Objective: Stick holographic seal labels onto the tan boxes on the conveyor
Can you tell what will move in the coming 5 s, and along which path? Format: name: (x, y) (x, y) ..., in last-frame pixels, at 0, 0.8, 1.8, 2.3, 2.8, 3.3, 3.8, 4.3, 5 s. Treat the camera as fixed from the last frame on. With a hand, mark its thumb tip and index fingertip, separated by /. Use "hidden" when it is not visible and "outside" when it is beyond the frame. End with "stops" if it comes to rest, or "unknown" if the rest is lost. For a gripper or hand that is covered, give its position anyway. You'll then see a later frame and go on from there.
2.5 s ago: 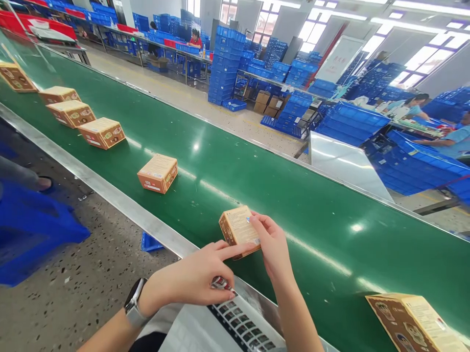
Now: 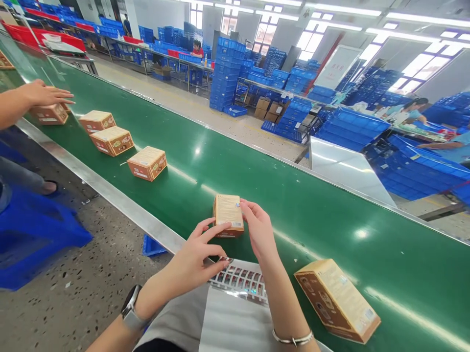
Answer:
sheet of holographic labels: (241, 282) (256, 305) (258, 303) (251, 305) (221, 245) (233, 270) (242, 284) (256, 301) (256, 285)
tan printed box: (228, 214) (246, 227) (437, 341) stops
tan printed box: (147, 163) (147, 163) (147, 163) (147, 163) (147, 163) (220, 205) (228, 212) (243, 220) (308, 261)
left hand: (224, 260)/(225, 269) (244, 287)/(241, 299) (250, 278)/(238, 298) (243, 275)/(230, 296) (201, 223)/(202, 233) (217, 237)/(217, 250) (232, 251)/(233, 264) (244, 263)/(244, 279) (248, 267)/(246, 277)
right hand: (241, 202)/(238, 206) (259, 216)/(258, 222) (262, 285)/(255, 276) (260, 279)/(254, 275) (278, 258)/(273, 256) (235, 196)/(232, 199) (240, 201)/(239, 205) (252, 202)/(258, 203) (252, 259)/(243, 251)

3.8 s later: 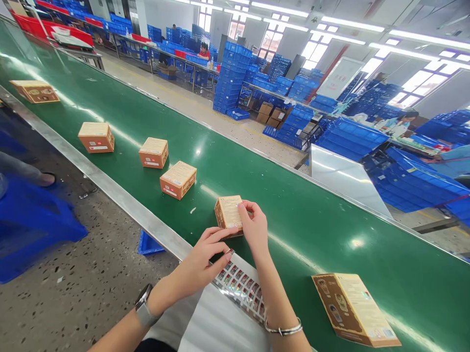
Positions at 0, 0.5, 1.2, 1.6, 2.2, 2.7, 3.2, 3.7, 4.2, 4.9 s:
sheet of holographic labels: (239, 286) (252, 304) (254, 289) (243, 282) (232, 284) (241, 303) (253, 310) (266, 326) (251, 286) (241, 310)
tan printed box: (230, 214) (244, 223) (310, 267) stops
tan printed box: (178, 180) (178, 180) (178, 180) (178, 180) (228, 210) (238, 217) (252, 225) (268, 236) outside outside
left hand: (230, 253)/(231, 267) (243, 266)/(241, 282) (246, 270)/(244, 280) (233, 261)/(228, 271) (220, 247)/(219, 256) (231, 263)/(228, 273) (244, 277)/(237, 285) (256, 293)/(252, 302) (232, 251)/(218, 266) (243, 301)/(241, 304)
right hand: (240, 203)/(239, 208) (252, 205)/(258, 206) (251, 263)/(242, 254) (251, 265)/(245, 269) (241, 197)/(239, 199) (249, 208)/(247, 212) (261, 213)/(267, 217) (276, 222)/(280, 223) (292, 298)/(290, 271) (260, 310)/(256, 318)

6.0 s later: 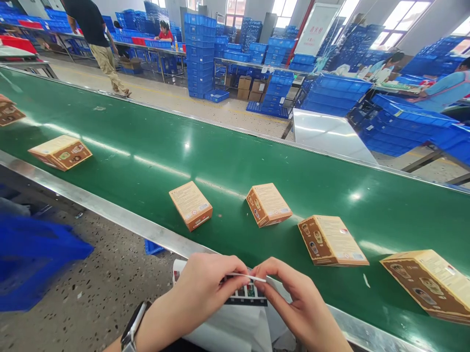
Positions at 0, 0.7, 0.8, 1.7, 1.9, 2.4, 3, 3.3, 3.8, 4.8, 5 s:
sheet of holographic labels: (239, 291) (251, 290) (253, 289) (286, 272) (293, 276) (317, 334) (265, 300) (282, 300) (299, 310) (276, 281) (267, 287)
tan printed box: (268, 204) (268, 204) (268, 204) (315, 218) (321, 220) (393, 247) stops
tan printed box: (191, 205) (191, 205) (191, 205) (191, 205) (191, 205) (191, 205) (191, 205) (298, 246) (317, 254) (389, 278) (389, 278)
left hand: (244, 276)/(245, 284) (253, 270)/(251, 280) (254, 268)/(253, 277) (315, 264)/(307, 269) (322, 266)/(313, 270) (317, 316)/(318, 320) (265, 275)/(268, 288) (278, 288)/(279, 294) (297, 297)/(291, 304) unknown
right hand: (258, 280)/(255, 288) (283, 275)/(270, 275) (286, 277)/(273, 280) (324, 205)/(318, 208) (329, 208)/(329, 213) (337, 228)/(331, 225) (298, 281)/(282, 284) (319, 236)/(314, 243) (320, 235)/(315, 240) (288, 267)/(287, 265) (284, 273)/(276, 263)

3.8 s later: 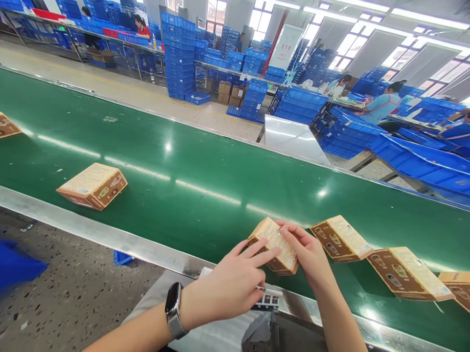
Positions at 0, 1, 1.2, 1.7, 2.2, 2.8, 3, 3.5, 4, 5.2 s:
sheet of holographic labels: (263, 299) (240, 275) (233, 282) (214, 284) (164, 262) (195, 287) (202, 291) (215, 298) (214, 286) (150, 243)
tan printed box: (275, 245) (324, 259) (324, 259) (324, 259) (324, 259) hidden hidden hidden hidden hidden
tan printed box: (93, 187) (93, 187) (93, 187) (93, 187) (93, 187) (185, 216) (190, 219) (203, 223) (219, 227) (219, 227)
right hand: (279, 229)/(278, 234) (251, 260)/(251, 259) (248, 267)/(241, 259) (232, 264)/(223, 271) (207, 195)/(208, 190) (198, 202)/(199, 204) (204, 205)/(206, 208) (215, 210)/(221, 214) (221, 252)/(223, 245) unknown

